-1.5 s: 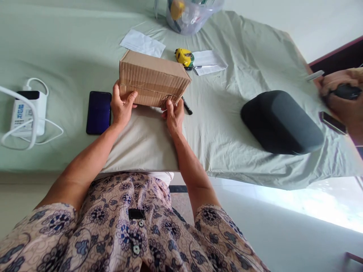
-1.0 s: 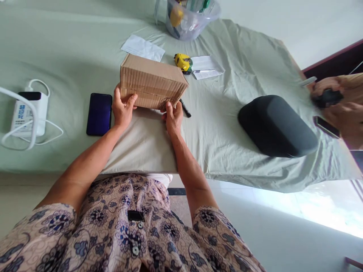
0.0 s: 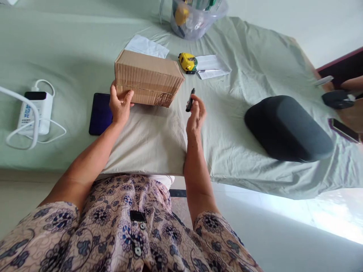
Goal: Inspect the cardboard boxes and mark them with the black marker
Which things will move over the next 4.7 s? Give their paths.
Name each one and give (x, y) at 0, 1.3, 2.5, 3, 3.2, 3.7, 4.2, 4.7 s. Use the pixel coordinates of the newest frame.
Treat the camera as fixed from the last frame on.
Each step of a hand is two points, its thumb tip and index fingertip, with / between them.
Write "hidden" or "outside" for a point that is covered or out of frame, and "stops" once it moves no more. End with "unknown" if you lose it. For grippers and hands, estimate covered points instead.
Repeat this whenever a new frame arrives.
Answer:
black marker: (190, 100) (172, 113) (195, 107) (187, 106) stops
dark smartphone: (101, 114) (101, 114) (101, 114) (101, 114) (101, 114) (101, 114) (104, 114) (113, 120)
left hand: (133, 90)/(119, 79) (133, 90)/(120, 80) (133, 93)/(119, 82) (132, 97)/(117, 82) (133, 96)/(114, 78) (90, 109)/(84, 105) (93, 111)/(95, 112) (105, 118)/(102, 115)
right hand: (194, 102)/(187, 96) (168, 114)/(165, 110) (193, 106)/(190, 101) (180, 111)/(184, 104) (181, 111)/(183, 106) (184, 111)/(188, 103) (189, 108)/(190, 102) (180, 104)/(178, 103)

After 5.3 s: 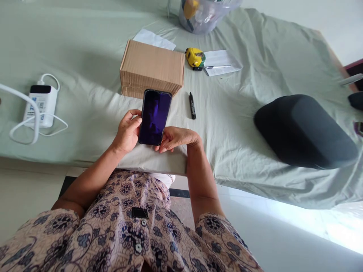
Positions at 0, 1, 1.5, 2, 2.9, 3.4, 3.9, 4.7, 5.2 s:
brown cardboard box: (152, 68) (152, 68) (152, 68) (155, 71) (161, 78) (162, 73) (162, 77) (165, 77) (161, 71)
dark smartphone: (155, 118) (111, 109) (97, 112) stops
left hand: (145, 119)/(140, 114) (102, 110)/(97, 106) (88, 107)/(83, 99) unknown
right hand: (160, 154)/(155, 146) (158, 135)/(154, 127) (159, 131)/(155, 123) (170, 109)/(180, 93) (164, 107)/(186, 87) (182, 99)/(186, 88) (188, 96)/(181, 99) (173, 108)/(179, 104) (165, 113)/(163, 107)

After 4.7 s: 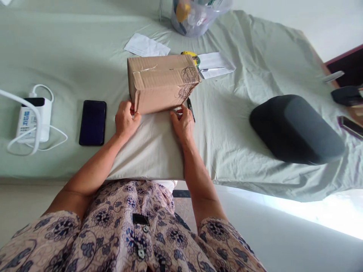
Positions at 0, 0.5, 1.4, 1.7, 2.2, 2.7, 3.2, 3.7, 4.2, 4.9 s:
left hand: (133, 113)/(132, 110) (157, 132)/(162, 131) (141, 114)/(139, 113) (148, 111)/(139, 89) (148, 106)/(149, 89) (147, 105)/(149, 89) (149, 106)/(149, 91) (150, 118)/(142, 101) (148, 116)/(141, 101) (143, 104)/(141, 96)
right hand: (171, 113)/(177, 108) (164, 118)/(162, 112) (165, 117)/(168, 118) (174, 109)/(186, 90) (173, 110)/(179, 93) (175, 108)/(175, 100) (167, 115)/(168, 117) (162, 116)/(166, 117) (158, 117)/(166, 119) (165, 119)/(166, 119)

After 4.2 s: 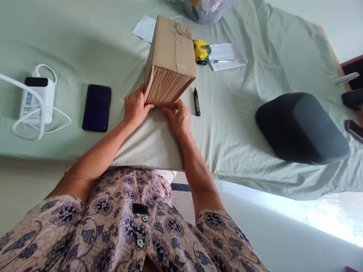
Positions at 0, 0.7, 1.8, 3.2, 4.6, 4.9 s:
brown cardboard box: (171, 63) (171, 66) (173, 61) (166, 72) (165, 66) (171, 72)
left hand: (152, 106)/(147, 89) (149, 91)/(147, 83) (182, 84)/(178, 70) (174, 105)/(192, 87) (139, 77)/(128, 53) (143, 79)/(137, 79)
right hand: (163, 107)/(171, 110) (169, 110)/(170, 111) (168, 110)/(169, 111) (198, 98)/(199, 80) (182, 100)/(215, 79) (184, 100)/(203, 79)

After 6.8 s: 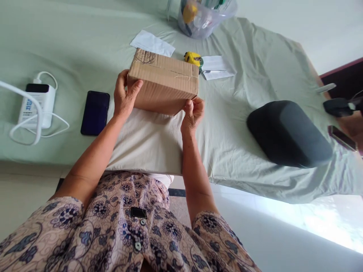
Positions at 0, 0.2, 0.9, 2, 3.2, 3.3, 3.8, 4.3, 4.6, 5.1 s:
brown cardboard box: (163, 82) (162, 78) (165, 76) (169, 76) (172, 82) (172, 83) (174, 82) (171, 80) (167, 79) (163, 80)
left hand: (140, 84)/(134, 72) (141, 89)/(132, 78) (154, 105)/(129, 79) (135, 100)/(135, 98) (144, 112)/(141, 115) (146, 111)/(141, 115) (154, 91)/(140, 102) (165, 111)/(166, 113) (169, 107)/(151, 76) (153, 101)/(153, 82)
right hand: (189, 102)/(186, 99) (180, 104)/(180, 102) (163, 109)/(179, 103) (181, 109)/(183, 105) (167, 104)/(177, 86) (170, 103)/(177, 86) (174, 103)/(178, 88) (163, 112)/(182, 87) (160, 113)/(176, 87) (160, 117)/(176, 89)

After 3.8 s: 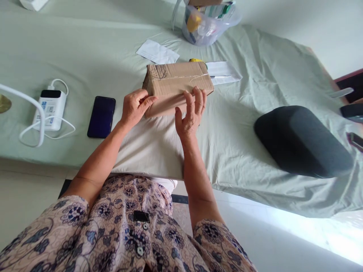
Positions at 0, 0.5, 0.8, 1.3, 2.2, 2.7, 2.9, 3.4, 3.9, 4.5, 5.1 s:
brown cardboard box: (178, 88) (175, 86) (171, 85) (167, 86) (176, 70) (186, 72) (186, 73) (181, 74) (183, 73) (188, 72) (190, 71)
left hand: (157, 96)/(145, 106) (168, 115)/(170, 117) (173, 111)/(155, 82) (156, 106)/(158, 88) (156, 107)/(151, 86) (157, 112)/(159, 92) (157, 111)/(159, 97) (149, 92)/(149, 81) (164, 73)/(166, 59) (158, 111)/(162, 96) (159, 115)/(158, 96)
right hand: (177, 108)/(182, 94) (166, 116)/(185, 92) (163, 117)/(179, 92) (163, 121)/(179, 94) (174, 111)/(178, 107) (186, 108)/(187, 103) (187, 108)/(188, 103) (182, 108)/(183, 105) (182, 109)/(183, 106) (189, 107)/(186, 107) (189, 106)/(185, 109)

